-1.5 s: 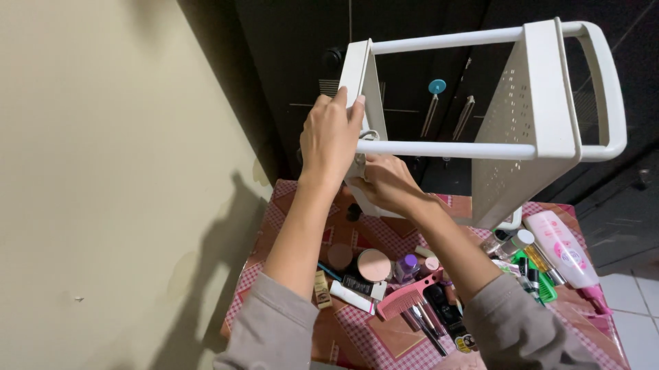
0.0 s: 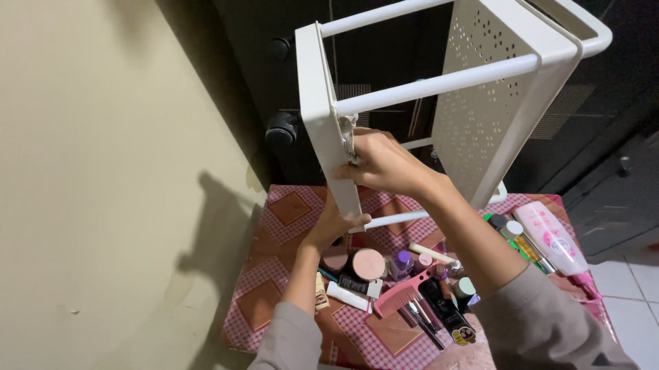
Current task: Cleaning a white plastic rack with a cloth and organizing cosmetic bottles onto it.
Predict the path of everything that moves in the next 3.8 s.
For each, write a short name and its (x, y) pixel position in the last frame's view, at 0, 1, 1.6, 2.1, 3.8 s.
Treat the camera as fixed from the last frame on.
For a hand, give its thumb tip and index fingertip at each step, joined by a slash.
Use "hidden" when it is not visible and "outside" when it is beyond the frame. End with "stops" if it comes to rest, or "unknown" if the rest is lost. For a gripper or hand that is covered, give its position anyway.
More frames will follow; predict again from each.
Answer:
white plastic two-tier rack: (422, 113) (404, 112) (446, 105) (454, 115) (450, 128)
light grey cloth: (349, 139) (370, 144) (365, 175) (377, 140) (354, 192)
left hand: (373, 219)/(342, 166) (361, 222)/(356, 206) (366, 213)/(357, 204) (368, 214)/(360, 196) (351, 216)/(340, 195)
right hand: (340, 177)/(338, 159) (377, 151)/(373, 136) (377, 192)/(362, 183) (363, 158)/(363, 130) (364, 187)/(353, 175)

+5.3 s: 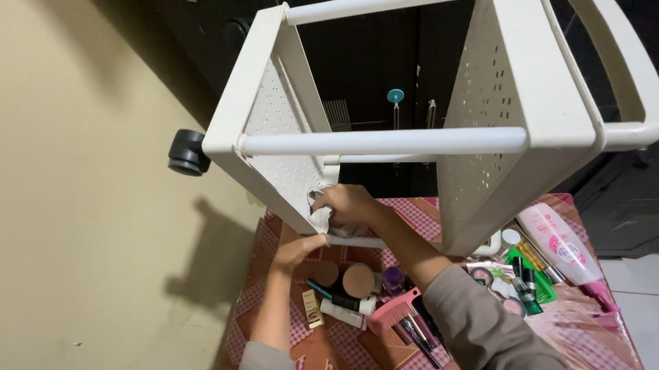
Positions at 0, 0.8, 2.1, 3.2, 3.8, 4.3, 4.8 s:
white plastic two-tier rack: (402, 134) (373, 127) (401, 127) (397, 158) (410, 166) (402, 165) (388, 165)
light grey cloth: (325, 213) (323, 203) (369, 205) (327, 142) (349, 213) (339, 224) (345, 214)
left hand: (324, 238)/(320, 214) (317, 236)/(312, 218) (334, 233)/(322, 210) (303, 201)/(300, 196) (297, 194)/(284, 174) (294, 187)/(281, 165) (282, 181)/(267, 160)
right hand: (333, 214)/(319, 203) (321, 234)/(308, 213) (351, 191)/(361, 186) (320, 146)/(329, 123) (338, 213)/(344, 202) (324, 236)/(327, 209) (346, 232)/(349, 222)

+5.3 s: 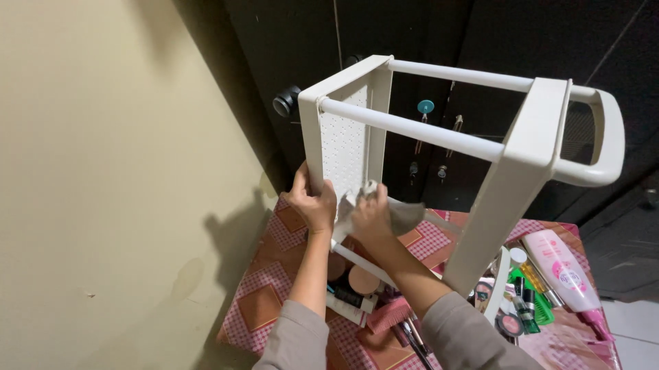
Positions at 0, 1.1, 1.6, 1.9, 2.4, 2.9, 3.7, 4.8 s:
white plastic two-tier rack: (432, 180) (432, 182) (438, 189) (445, 192) (442, 183) (434, 181) (417, 181) (343, 135)
light grey cloth: (376, 209) (378, 161) (370, 139) (379, 116) (377, 130) (373, 135) (333, 246) (350, 208)
left hand: (320, 177)/(311, 157) (323, 175)/(314, 153) (331, 176)/(320, 154) (331, 178)/(322, 155) (331, 179)/(321, 154) (329, 177)/(317, 153) (321, 170)/(309, 146) (254, 171)/(249, 167)
right hand: (357, 217)/(357, 216) (377, 177)/(377, 152) (367, 162)/(372, 132) (382, 122)/(388, 109) (366, 144)/(363, 115) (358, 158)/(361, 125) (317, 264)/(309, 237) (336, 225)/(328, 215)

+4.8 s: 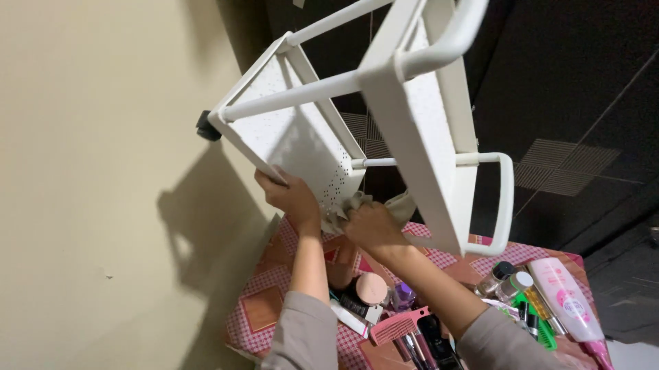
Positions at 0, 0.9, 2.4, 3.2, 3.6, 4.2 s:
white plastic two-tier rack: (366, 139) (338, 160) (369, 191) (392, 194) (398, 175) (432, 187)
light grey cloth: (366, 211) (386, 162) (414, 109) (440, 115) (394, 161) (405, 184)
left hand: (276, 167)/(271, 162) (264, 190)/(255, 187) (291, 204)/(288, 200) (311, 201)/(305, 194) (322, 215)/(321, 215) (385, 226)/(384, 225)
right hand: (351, 227)/(344, 217) (375, 182)/(381, 153) (400, 133)/(384, 108) (429, 132)/(423, 103) (397, 200)/(387, 148) (416, 209)/(391, 183)

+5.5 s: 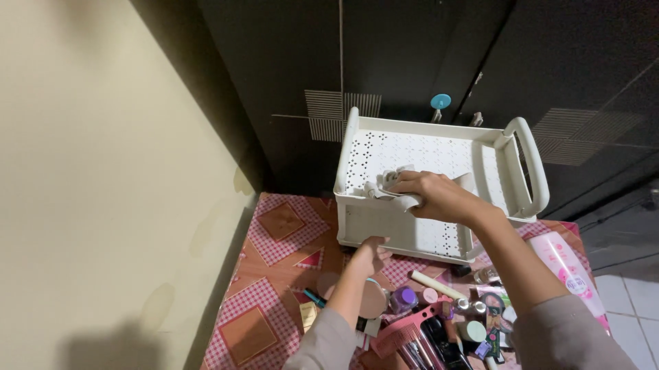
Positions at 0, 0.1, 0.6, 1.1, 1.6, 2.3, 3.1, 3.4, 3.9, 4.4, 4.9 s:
white plastic two-tier rack: (427, 190) (426, 191) (422, 182) (413, 185) (413, 187) (411, 190) (408, 202) (406, 202) (401, 201) stops
light grey cloth: (402, 189) (401, 188) (409, 142) (375, 156) (363, 149) (369, 156) (349, 175) (384, 169) (447, 167) (443, 172) (405, 182)
left hand: (385, 238)/(387, 241) (385, 240)/(386, 242) (345, 190)/(358, 195) (332, 151)/(332, 146) (330, 161)/(332, 152) (326, 169)/(326, 154) (324, 172)/(325, 160) stops
right hand: (418, 211)/(387, 190) (417, 210)/(386, 188) (409, 153)/(407, 139) (376, 181)/(362, 162) (349, 155)/(353, 147) (357, 167)/(345, 163) (353, 205)/(332, 186) (373, 195)/(356, 177) (430, 177)/(430, 166) (434, 192)/(439, 171) (425, 196)/(411, 174)

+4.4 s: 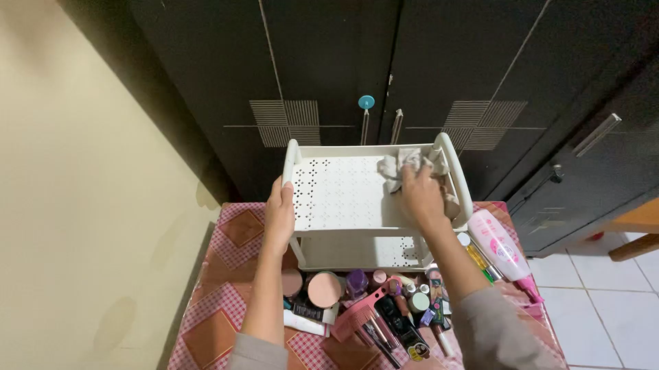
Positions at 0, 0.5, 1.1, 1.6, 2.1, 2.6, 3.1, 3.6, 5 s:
light grey cloth: (410, 170) (373, 183) (406, 170) (332, 213) (354, 216) (517, 164) (480, 209) (474, 194) (459, 139)
left hand: (288, 181)/(290, 172) (286, 180)/(289, 171) (284, 177)/(287, 169) (281, 177)/(281, 165) (282, 179)/(282, 167) (399, 226)/(392, 199) (398, 230)/(397, 221) (402, 231)/(399, 223) (405, 233)/(408, 213)
right hand: (403, 190)/(405, 168) (394, 195)/(378, 174) (404, 194)/(392, 170) (355, 246)/(328, 226) (365, 242)/(345, 236) (517, 200)/(519, 149) (478, 204)/(472, 178) (464, 185)/(453, 172) (458, 153)/(441, 133)

